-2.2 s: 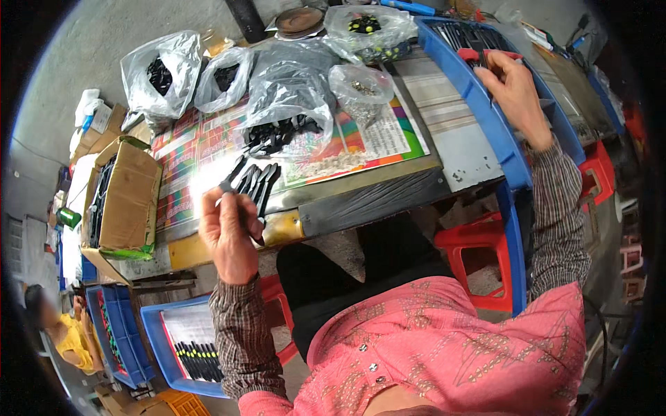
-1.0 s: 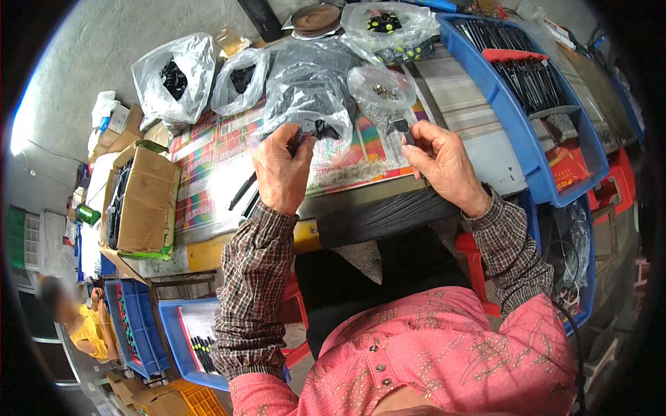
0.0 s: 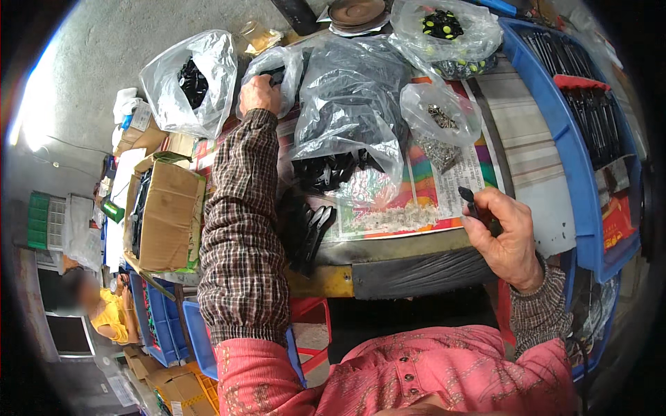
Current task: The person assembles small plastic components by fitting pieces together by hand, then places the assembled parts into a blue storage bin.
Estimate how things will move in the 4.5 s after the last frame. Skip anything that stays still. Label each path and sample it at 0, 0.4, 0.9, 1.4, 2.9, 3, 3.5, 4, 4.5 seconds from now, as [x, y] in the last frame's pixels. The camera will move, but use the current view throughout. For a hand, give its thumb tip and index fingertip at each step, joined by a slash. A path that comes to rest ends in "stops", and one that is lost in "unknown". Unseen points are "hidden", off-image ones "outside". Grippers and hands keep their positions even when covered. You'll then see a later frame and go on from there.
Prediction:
black plastic compass leg: [273, 82] [270, 86] [268, 91] [262, 94] [345, 327] [344, 332] stops
black compass leg with needle: [473, 208] [473, 209] [474, 208] [473, 204] [417, 318] [412, 322] [390, 334] [382, 339] [379, 337]
small black plastic disc: hidden hidden hidden hidden [375, 312] [373, 318] [368, 321] [364, 320] [363, 318]
left hand: [278, 86]/[270, 80] [270, 88]/[266, 84] [276, 96]/[271, 98] [274, 95]/[267, 95] [366, 314]/[368, 302] [364, 318]/[366, 308] [359, 324]/[361, 316] [356, 319]/[357, 313] [357, 317]/[358, 313]
right hand: [469, 219]/[475, 207] [467, 221]/[473, 206] [467, 221]/[474, 207] [468, 215]/[473, 203] [409, 324]/[412, 323] [403, 329]/[406, 328] [381, 338]/[384, 337] [372, 337]/[375, 337] [370, 335]/[375, 338]

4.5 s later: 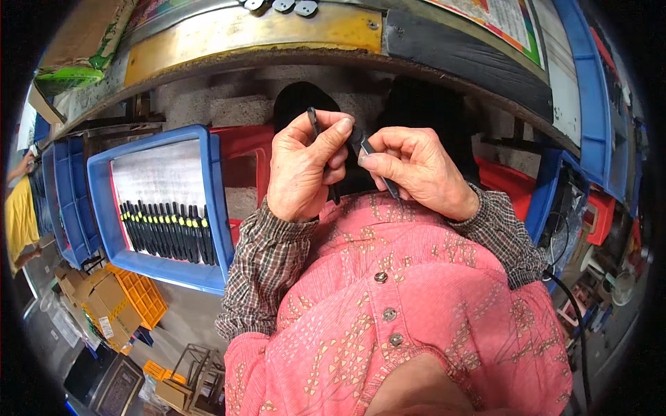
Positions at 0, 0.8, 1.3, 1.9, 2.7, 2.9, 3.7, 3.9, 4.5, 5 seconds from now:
black plastic compass leg: [325, 156] [314, 158] [316, 158] [312, 158] [307, 164] [310, 167] [316, 153] [316, 152] [316, 170] [317, 177]
black compass leg with needle: [378, 164] [362, 167] [363, 167] [363, 165] stops
small black plastic disc: [355, 131] [339, 140] [341, 140] [339, 139] [344, 133] stops
left hand: [347, 125]/[346, 123] [334, 133]/[331, 128] [335, 134]/[334, 129] [325, 129]/[334, 127] [305, 135]/[311, 131] [313, 143]/[316, 140] [340, 132]/[344, 131] [340, 130]/[344, 129] [316, 146]/[320, 144] [318, 157]/[322, 152]
right hand: [366, 158]/[367, 168] [351, 165]/[354, 169] [351, 161]/[354, 169] [351, 161]/[355, 170] [353, 154]/[354, 162] [352, 155]/[353, 162] [352, 161]/[353, 167] [351, 160]/[353, 166] [353, 159]/[350, 154] [353, 159]/[347, 140]

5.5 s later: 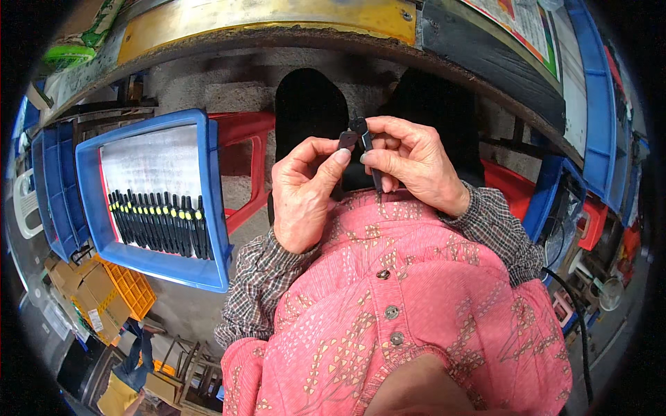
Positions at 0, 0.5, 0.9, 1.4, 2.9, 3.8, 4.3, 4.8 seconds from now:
black plastic compass leg: [340, 168] [353, 170] [357, 165] [362, 166] [375, 155] [393, 150] [385, 129] [346, 104]
black compass leg with needle: [373, 159] [369, 161] [370, 163] [368, 166] [380, 151] [398, 146] [389, 124] [351, 100]
left hand: [345, 152]/[348, 149] [353, 147]/[357, 146] [356, 145]/[359, 141] [359, 147]/[361, 145] [380, 159]/[380, 157] [390, 158]/[396, 152] [385, 136]/[390, 132] [350, 105]/[356, 104]
right hand: [367, 157]/[357, 132] [365, 156]/[356, 130] [365, 154]/[353, 126] [364, 157]/[351, 124] [383, 143]/[391, 147] [398, 141]/[410, 137] [400, 115]/[413, 116] [354, 82]/[376, 74]

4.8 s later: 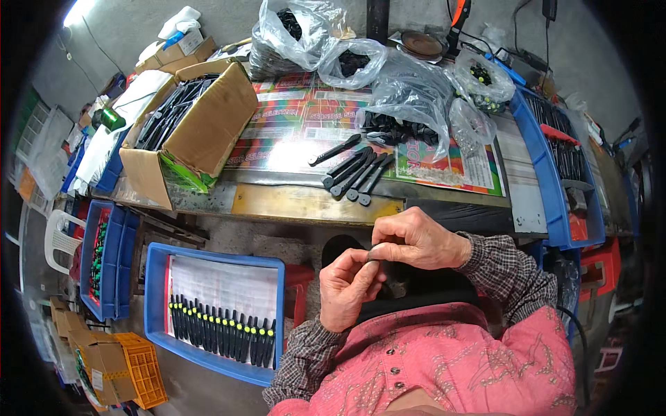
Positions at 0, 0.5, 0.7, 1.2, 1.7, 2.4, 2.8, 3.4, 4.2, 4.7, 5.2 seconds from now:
black plastic compass leg: [373, 262] [350, 250] [348, 249] [339, 245] [340, 245] [342, 247] [362, 264] [403, 290] [408, 286] [410, 290] [406, 299]
black compass leg with needle: [375, 260] [352, 248] [350, 247] [341, 243] [342, 244] [344, 245] [364, 262] [405, 288] [409, 286] [411, 290] [407, 299]
black round compass head with stem: hidden hidden hidden hidden hidden [314, 29] [385, 168] [435, 250] [427, 265] [427, 273] [427, 281]
left hand: [374, 262]/[377, 261] [351, 250]/[354, 249] [349, 250]/[352, 249] [339, 246]/[341, 244] unknown
right hand: [375, 253]/[384, 247] [345, 129]/[350, 128] [325, 54]/[325, 56] [295, 34]/[295, 38] [290, 37]/[287, 36] [318, 39]/[314, 39] [389, 159]/[379, 158] [443, 243]/[433, 242] [429, 258]/[427, 255] [429, 265]/[427, 265] [430, 278]/[427, 273]

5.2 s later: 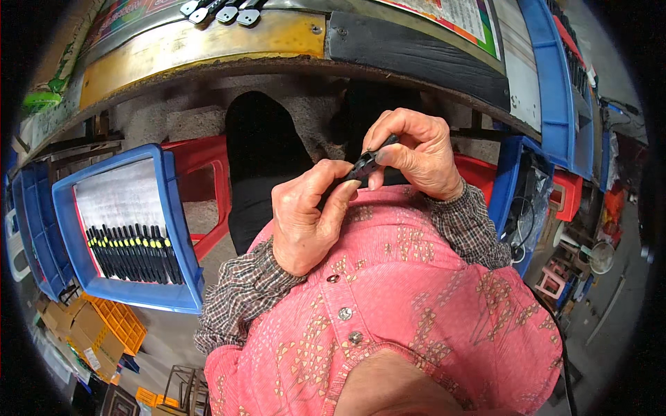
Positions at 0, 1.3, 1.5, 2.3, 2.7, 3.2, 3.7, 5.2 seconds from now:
black plastic compass leg: [336, 186] [342, 189] [342, 189] [339, 183] [338, 179] [331, 166] [326, 159] [323, 152]
black compass leg with needle: [338, 186] [344, 189] [344, 189] [341, 183] [341, 180] [334, 166] [329, 160] [325, 152]
black round compass head with stem: [371, 158] [358, 160] [358, 160] [352, 154] [350, 158] [344, 132] [338, 127] [335, 117]
left hand: [350, 186]/[351, 176] [348, 175]/[352, 179] [349, 175]/[352, 180] [344, 168]/[349, 173] [343, 169]/[347, 169] [341, 154]/[339, 148] [335, 147]/[335, 144] [329, 140]/[332, 138]
right hand: [377, 156]/[372, 146] [360, 144]/[356, 148] [359, 144]/[356, 149] [352, 138]/[350, 144] [353, 142]/[349, 144] [477, 17]/[473, 9] outside outside

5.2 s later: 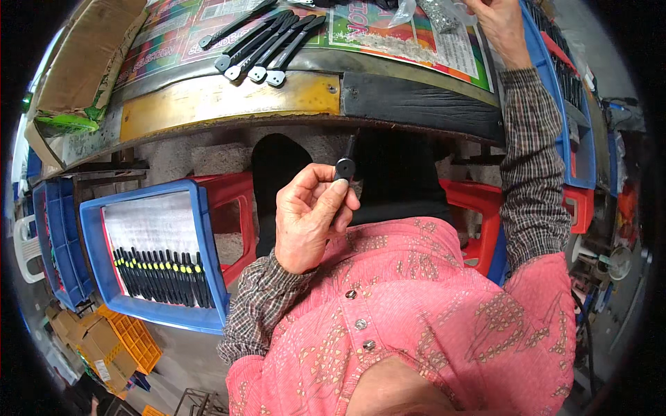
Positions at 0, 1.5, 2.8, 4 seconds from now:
black plastic compass leg: [338, 192] [344, 205] [343, 203] [351, 212]
black compass leg with needle: [340, 192] [346, 205] [345, 203] [352, 212]
black round compass head with stem: [347, 163] [357, 174] [353, 172] [361, 187]
left hand: [342, 183]/[345, 181] [355, 195]/[357, 190] [354, 193]/[354, 190] [356, 202]/[359, 203]
right hand: outside [356, 193]/[369, 182] [350, 178]/[359, 179] [362, 165]/[357, 177]

